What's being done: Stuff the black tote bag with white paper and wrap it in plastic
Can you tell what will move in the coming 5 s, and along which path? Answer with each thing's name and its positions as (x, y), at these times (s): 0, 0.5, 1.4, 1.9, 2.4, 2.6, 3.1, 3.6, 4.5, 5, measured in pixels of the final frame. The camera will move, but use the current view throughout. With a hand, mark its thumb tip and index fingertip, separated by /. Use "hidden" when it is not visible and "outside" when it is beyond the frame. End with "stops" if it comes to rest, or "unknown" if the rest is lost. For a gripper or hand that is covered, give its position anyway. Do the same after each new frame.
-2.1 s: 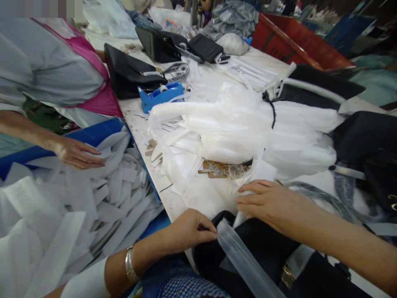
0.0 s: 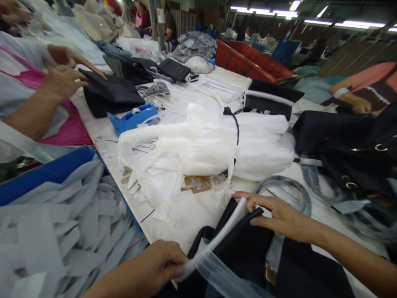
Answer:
black tote bag: (264, 261) (258, 262) (256, 269) (267, 278) outside outside outside outside outside outside
white foam strip: (218, 237) (219, 237) (233, 251) (216, 243) (218, 240) (221, 238) hidden hidden hidden hidden
left hand: (183, 271)/(183, 281) (174, 258)/(176, 267) (194, 243)/(204, 243) (196, 254)/(207, 254) (209, 287)/(201, 248) (206, 279)/(205, 248) (247, 281)/(257, 259) (238, 266)/(249, 246) (221, 257)/(222, 226) (220, 257)/(221, 227)
right hand: (249, 221)/(255, 215) (248, 224)/(245, 211) (253, 250)/(248, 227) (230, 218)/(231, 184) outside/(268, 283) outside/(277, 292) outside outside outside outside

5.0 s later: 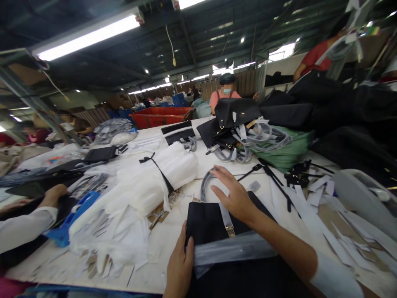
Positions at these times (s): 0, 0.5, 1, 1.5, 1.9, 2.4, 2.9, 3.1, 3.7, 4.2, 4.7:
black tote bag: (236, 252) (231, 233) (229, 225) (230, 219) (231, 222) (235, 225) (232, 227) (229, 225) (226, 220) (228, 219) (236, 220)
left hand: (189, 238)/(185, 223) (186, 232)/(184, 218) (218, 169)/(217, 166) (221, 163)/(219, 163) (223, 140)/(223, 141) (239, 140)/(241, 134) (212, 146)/(219, 146) (212, 149)/(217, 147) (220, 167)/(218, 165) (223, 159)/(220, 161) (238, 162)/(243, 161)
right hand: (216, 186)/(211, 172) (211, 197)/(204, 195) (212, 200)/(205, 202) (211, 201)/(205, 205) (211, 199)/(205, 199) (210, 193)/(207, 181) (212, 195)/(205, 190) (213, 194)/(209, 183) (211, 200)/(204, 198) (215, 187)/(211, 180) (252, 165)/(241, 161)

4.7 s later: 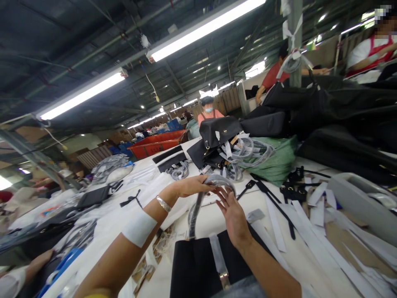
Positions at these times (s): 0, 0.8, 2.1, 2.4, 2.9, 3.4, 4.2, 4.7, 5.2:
black tote bag: (222, 272) (221, 270) (226, 265) (224, 265) (225, 269) (224, 266) (224, 261) (222, 274) (221, 276)
left hand: (217, 191)/(222, 187) (206, 186)/(207, 184) (209, 188)/(207, 188) (211, 184)/(210, 186) (212, 195)/(208, 200) (211, 191)/(209, 190) (199, 170)/(202, 172) (218, 192)/(225, 172) (207, 191)/(205, 189)
right hand: (232, 192)/(223, 186) (231, 192)/(230, 183) (203, 241)/(196, 244) (202, 244)/(197, 247) (203, 244)/(198, 248) (203, 244)/(197, 247) (207, 211)/(205, 203) (235, 191)/(224, 181) (229, 189)/(224, 187)

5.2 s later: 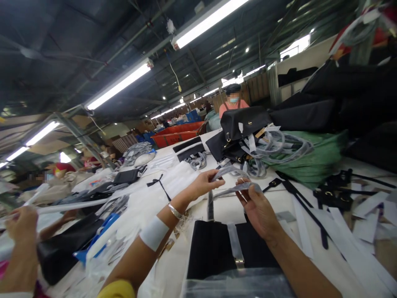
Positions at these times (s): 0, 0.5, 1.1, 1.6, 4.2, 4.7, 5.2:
black tote bag: (237, 263) (238, 259) (239, 261) (237, 263) hidden hidden (263, 230)
left hand: (228, 183)/(225, 181) (225, 174)/(221, 180) (218, 169)/(213, 177) (235, 179)/(239, 175) unknown
right hand: (252, 184)/(245, 180) (244, 189)/(244, 188) (237, 194)/(236, 190) (247, 187)/(241, 183) unknown

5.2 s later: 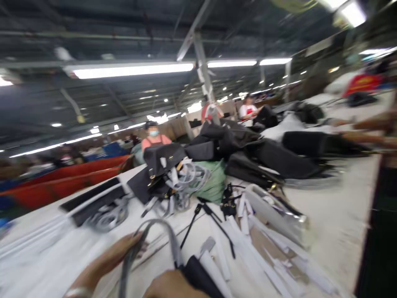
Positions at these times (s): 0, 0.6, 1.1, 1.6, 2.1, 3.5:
black tote bag: (192, 281) outside outside outside outside outside
left hand: (162, 213)/(162, 217) (146, 244)/(143, 250) (143, 269)/(152, 252) (173, 232)/(174, 223) (172, 247)/(171, 251) (127, 202)/(128, 205)
right hand: (154, 290)/(156, 282) (156, 249)/(158, 229) (176, 228)/(176, 214) (183, 222)/(173, 221) (179, 224)/(170, 220) (156, 258)/(162, 226)

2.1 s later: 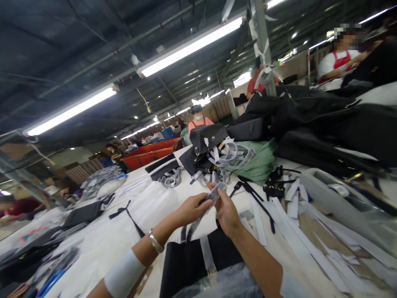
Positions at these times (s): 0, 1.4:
left hand: (214, 201)/(214, 205) (183, 166)/(183, 169)
right hand: (219, 187)/(212, 184) (203, 205)/(206, 187)

